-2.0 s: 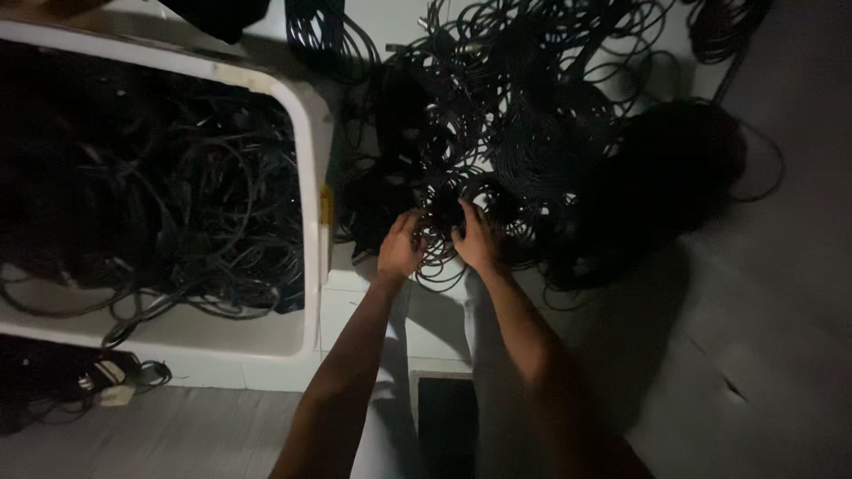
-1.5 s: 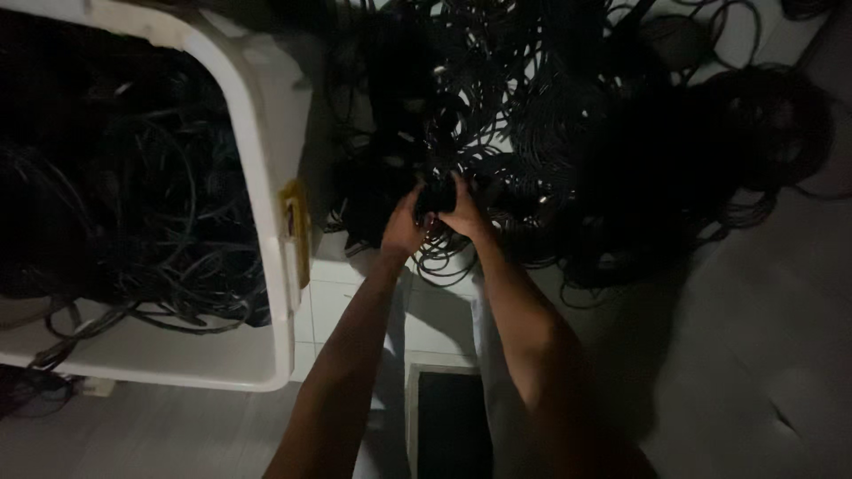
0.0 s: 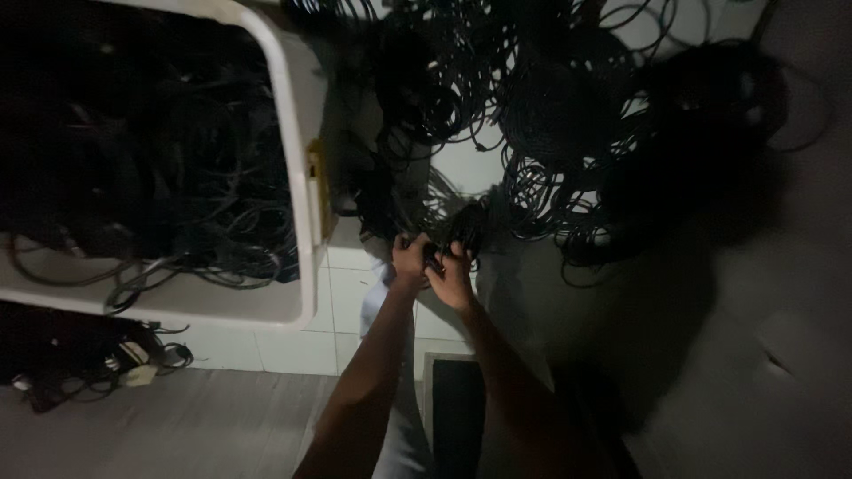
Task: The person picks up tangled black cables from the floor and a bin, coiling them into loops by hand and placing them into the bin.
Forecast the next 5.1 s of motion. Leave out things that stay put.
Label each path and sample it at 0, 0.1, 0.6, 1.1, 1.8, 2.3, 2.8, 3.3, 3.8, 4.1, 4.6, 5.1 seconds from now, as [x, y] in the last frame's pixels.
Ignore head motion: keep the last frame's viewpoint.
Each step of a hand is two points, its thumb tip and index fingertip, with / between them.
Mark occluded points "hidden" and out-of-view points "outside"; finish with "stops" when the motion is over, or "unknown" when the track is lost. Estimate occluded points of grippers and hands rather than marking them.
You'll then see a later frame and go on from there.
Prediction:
bundle of black cables: [439, 237] [440, 244] [454, 255] [442, 271] [444, 174] [447, 179] [445, 182] [425, 166] [428, 171] [435, 177] [432, 203] [444, 188]
white plastic bin of cables: [133, 160] [133, 160] [133, 160] [133, 160] [133, 160] [133, 160] [133, 160] [205, 110] [153, 134] [156, 150] [111, 203] [33, 332]
left hand: [425, 234]/[418, 236] [429, 240]/[429, 238] [418, 248]/[433, 253] [427, 245]/[432, 250] [462, 206]/[454, 192] [443, 194]/[435, 183] [418, 162]/[418, 155] [376, 183]/[396, 166] [409, 179]/[413, 170] [413, 189]/[419, 176] [393, 199]/[403, 193] [452, 186]/[456, 187]
right hand: [431, 265]/[442, 263] [433, 281]/[444, 274] [437, 305]/[445, 299] [438, 243]/[461, 232] [454, 178]/[483, 160] [444, 175]/[444, 181] [436, 174]/[435, 186] [411, 135]/[411, 129] [419, 133]/[421, 135] [428, 135]/[431, 139] [424, 170]/[424, 172] [470, 212]/[477, 209]

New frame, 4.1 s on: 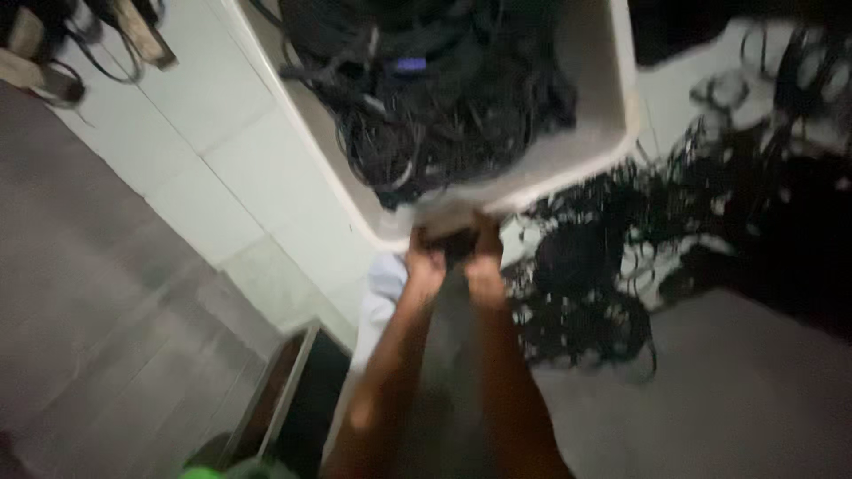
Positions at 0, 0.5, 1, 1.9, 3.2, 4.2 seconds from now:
bundle of black cables: [455, 245] [434, 263] [448, 254] [438, 338] outside outside
white plastic bin of cables: [439, 80] [452, 119] hidden hidden hidden hidden
left hand: [417, 230]/[430, 223] [395, 225]/[406, 226] [456, 260]/[456, 263] [444, 341]/[455, 344] [546, 469]/[555, 429] outside/[471, 473]
right hand: [479, 206]/[474, 208] [451, 231]/[445, 229] [448, 291]/[453, 291] [444, 411]/[446, 413] outside outside

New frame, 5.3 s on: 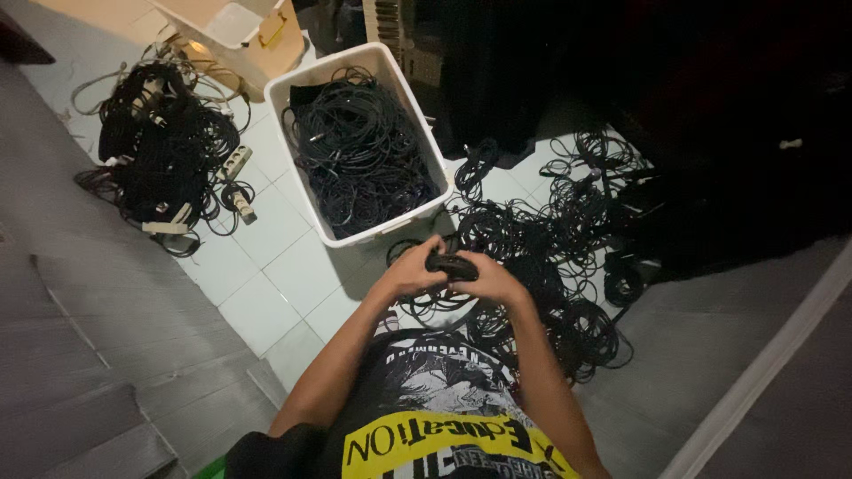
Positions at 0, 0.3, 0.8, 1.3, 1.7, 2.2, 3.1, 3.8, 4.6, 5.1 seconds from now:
bundle of black cables: [447, 273] [445, 270] [442, 260] [452, 248] [467, 228] [467, 222] [460, 217] [467, 220] [457, 226] [469, 233]
left hand: [444, 277]/[438, 255] [442, 272]/[445, 256] [403, 239]/[423, 240] [442, 256]/[443, 252] [411, 221]/[413, 219] [412, 218]/[410, 219] [416, 213]/[422, 209] [441, 238]/[443, 225] [454, 239]/[454, 220] [440, 213]/[447, 207]
right hand: [453, 289]/[448, 271] [444, 283]/[447, 274] [460, 258]/[461, 254] [469, 248]/[473, 246] [508, 245]/[521, 232] [490, 250]/[500, 248] [459, 266]/[466, 242] [455, 250]/[454, 238] [475, 249]/[467, 239] [497, 267]/[500, 253]

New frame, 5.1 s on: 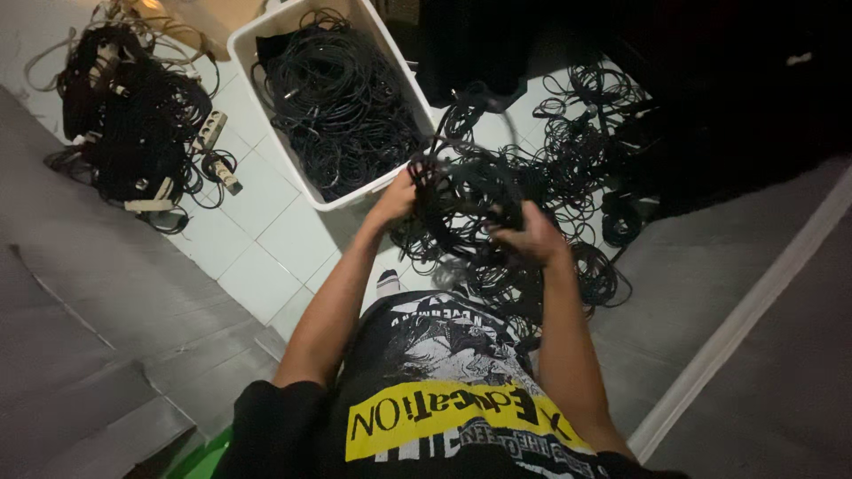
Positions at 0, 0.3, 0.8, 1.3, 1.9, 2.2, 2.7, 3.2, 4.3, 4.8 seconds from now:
bundle of black cables: [463, 202] [466, 200] [459, 198] [450, 198] [458, 215] [492, 200] [455, 206] [443, 204] [442, 196] [452, 207]
left hand: [432, 183]/[439, 176] [442, 182]/[450, 189] [434, 176]/[443, 163] [406, 181]/[405, 166] [447, 242]/[449, 228] [418, 205]/[413, 208] [404, 154]/[431, 166] [449, 174]/[443, 159] [445, 236]/[442, 215] [375, 172]/[387, 200]
right hand: [494, 236]/[498, 221] [471, 234]/[470, 187] [455, 217]/[455, 214] [456, 224]/[455, 212] [479, 238]/[469, 230] [514, 231]/[512, 222] [481, 239]/[471, 221] [464, 218]/[471, 188] [461, 210]/[458, 202] [479, 218]/[476, 213]

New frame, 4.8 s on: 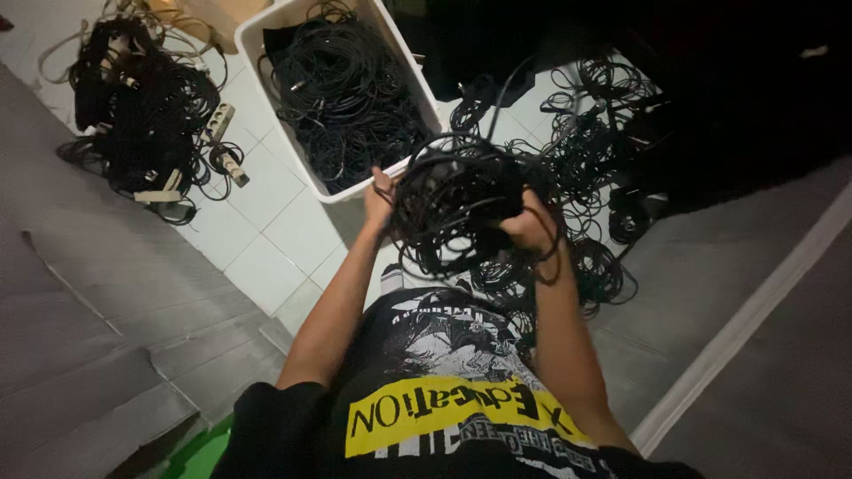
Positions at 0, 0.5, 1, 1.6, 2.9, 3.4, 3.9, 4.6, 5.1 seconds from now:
bundle of black cables: [457, 204] [444, 211] [437, 216] [434, 225] [352, 261] [261, 295] [213, 231] [214, 100] [257, 126]
left hand: [380, 167]/[392, 196] [386, 165]/[423, 172] [401, 181]/[413, 186] [403, 176]/[422, 181] [339, 284]/[331, 271] [243, 319]/[241, 308] [186, 248]/[191, 239] [183, 102]/[186, 105] [228, 116]/[212, 104]
right hand: [484, 217]/[481, 211] [469, 212]/[462, 202] [459, 219]/[459, 199] [451, 234]/[454, 210] [366, 272]/[360, 257] [280, 301]/[275, 287] [230, 232]/[232, 213] [214, 98]/[237, 87] [290, 116]/[301, 117]

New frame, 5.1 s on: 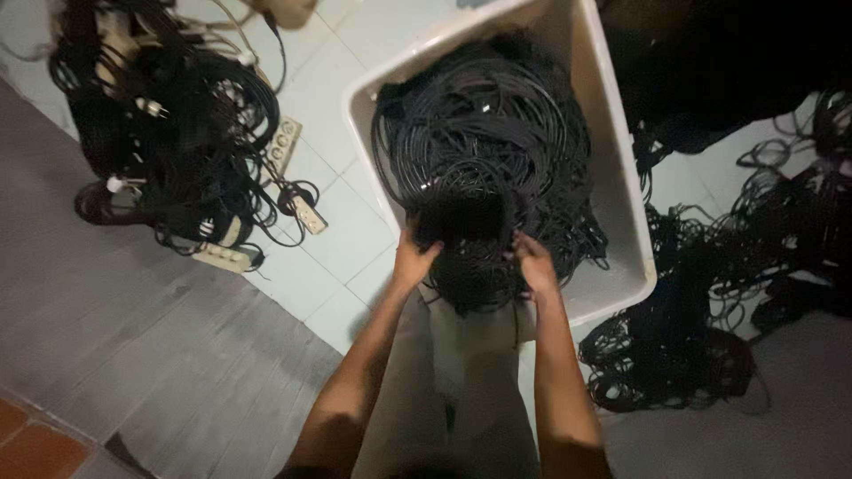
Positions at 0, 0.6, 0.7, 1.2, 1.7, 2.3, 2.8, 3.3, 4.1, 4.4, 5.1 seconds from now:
bundle of black cables: [469, 253] [462, 260] [466, 263] [497, 277] [503, 264] [510, 250] [489, 247] [495, 244] [462, 264] [470, 263] [471, 258]
left hand: [440, 242]/[418, 214] [435, 256]/[441, 235] [441, 259]/[446, 237] [489, 270]/[486, 242] [509, 256]/[530, 245] [505, 265]/[518, 232] [494, 255]/[509, 230] [471, 273]/[479, 251] [402, 240]/[412, 244] [398, 236]/[396, 231] [465, 251]/[463, 243]
right hand: [514, 245]/[519, 237] [442, 258]/[456, 195] [457, 255]/[466, 207] [529, 272]/[533, 258] [513, 253]/[536, 221] [532, 238]/[566, 231] [517, 220]/[543, 215] [510, 268]/[530, 258] [459, 294]/[468, 294] [511, 248]/[520, 240] [544, 234]/[543, 231]

